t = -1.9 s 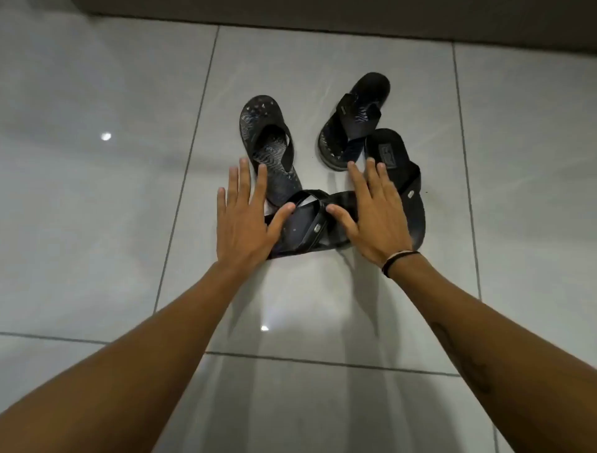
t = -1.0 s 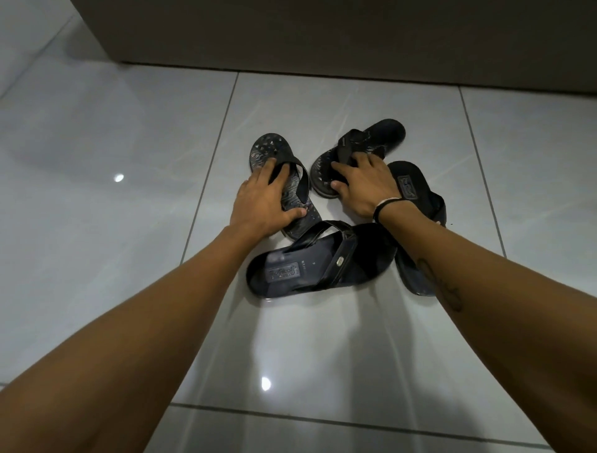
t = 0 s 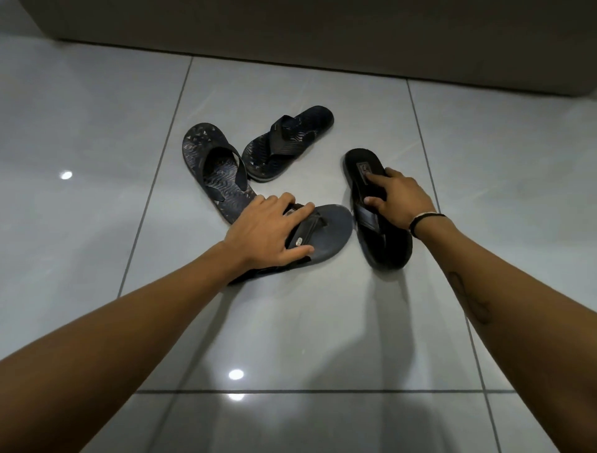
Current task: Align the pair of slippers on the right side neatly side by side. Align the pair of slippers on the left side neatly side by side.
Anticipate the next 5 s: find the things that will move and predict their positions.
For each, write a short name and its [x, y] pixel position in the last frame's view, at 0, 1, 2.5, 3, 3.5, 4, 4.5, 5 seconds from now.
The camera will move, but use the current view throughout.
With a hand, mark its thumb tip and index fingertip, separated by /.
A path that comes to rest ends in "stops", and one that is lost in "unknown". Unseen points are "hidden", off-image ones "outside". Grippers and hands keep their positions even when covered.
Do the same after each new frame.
black patterned flip-flop: [218, 173] [218, 173] [218, 173] [238, 179] [237, 180] [246, 191] [248, 207] [253, 227]
black patterned flip-flop: [287, 143] [287, 143] [287, 143] [298, 144] [311, 155] [275, 167] [264, 165] [213, 192]
black flip-flop with heel label: [285, 243] [365, 256] [408, 247] [385, 234] stops
black flip-flop with heel label: [377, 209] [453, 245] [471, 254] [450, 246] stops
left hand: [314, 245]/[309, 203] [350, 255]/[368, 225] [407, 227]/[367, 225] [243, 183]/[221, 140] [241, 194]/[212, 148] [217, 158]/[213, 134] [254, 168]/[246, 152] [223, 189]/[197, 166]
right hand: [369, 200]/[372, 175] [442, 237]/[446, 210] [452, 232]/[466, 205] [300, 171]/[299, 127] [282, 162]/[291, 140] [270, 185]/[277, 157] [281, 218]/[269, 180] [271, 219]/[257, 191]

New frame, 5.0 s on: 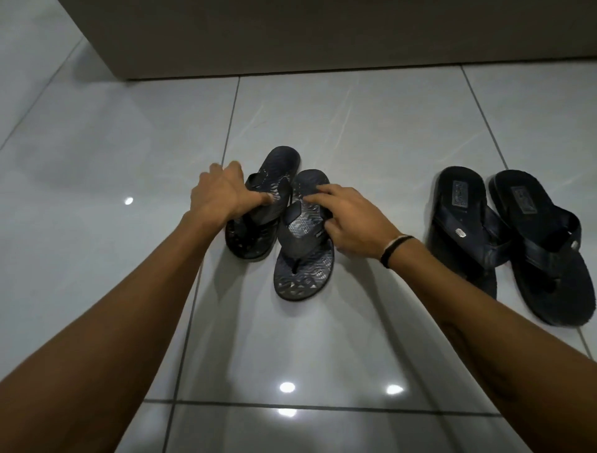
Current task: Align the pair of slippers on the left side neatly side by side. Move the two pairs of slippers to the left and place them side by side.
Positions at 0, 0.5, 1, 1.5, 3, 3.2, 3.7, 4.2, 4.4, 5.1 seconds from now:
black patterned flip-flop: [305, 234] [285, 217] [279, 218] [284, 218] [284, 218] [279, 218] [150, 237] [138, 235] [142, 238] hidden
black patterned flip-flop: [263, 202] [235, 220] [227, 222] [234, 224] [234, 224] [227, 221] [106, 235] [97, 234] [100, 254] hidden
black flip-flop with heel label: [464, 234] [464, 234] [464, 234] [464, 234] [464, 234] [464, 234] [464, 234] [464, 234] [464, 234] [472, 215]
black flip-flop with heel label: [543, 247] [543, 247] [543, 247] [543, 247] [543, 247] [543, 247] hidden hidden hidden [543, 217]
left hand: [273, 198]/[246, 179] [240, 214]/[240, 200] [237, 213]/[233, 199] [388, 214]/[376, 169] [274, 214]/[255, 167] [253, 246]/[238, 193] [122, 269]/[127, 217] [115, 254]/[118, 198] [177, 192]/[164, 130] [444, 261]/[430, 188]
right hand: [324, 224]/[307, 197] [282, 249]/[279, 198] [277, 249]/[273, 201] [454, 175]/[466, 133] [302, 232]/[310, 168] [287, 249]/[282, 187] [140, 271]/[158, 211] [126, 251]/[151, 177] [225, 172]/[257, 105] [478, 237]/[497, 200]

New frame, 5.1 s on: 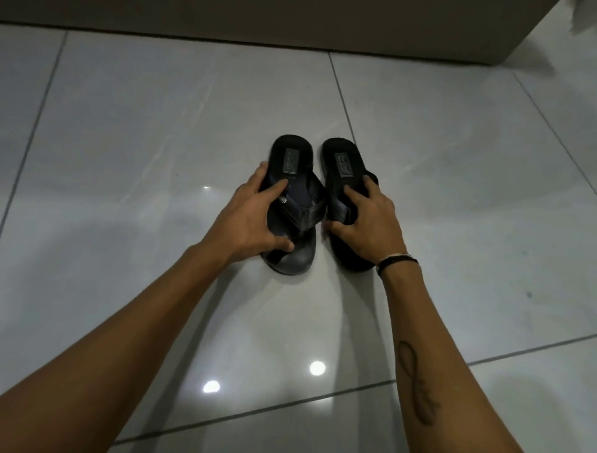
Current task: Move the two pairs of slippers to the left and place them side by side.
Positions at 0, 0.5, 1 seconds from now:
black flip-flop with heel label: [292, 205] [399, 211] [406, 211]
black flip-flop with heel label: [351, 205] [446, 209] [459, 208]
left hand: [293, 250]/[282, 176] [417, 249]/[398, 187] [436, 248]/[414, 175]
right hand: [326, 224]/[345, 187] [429, 233]/[439, 195] [448, 225]/[450, 184]

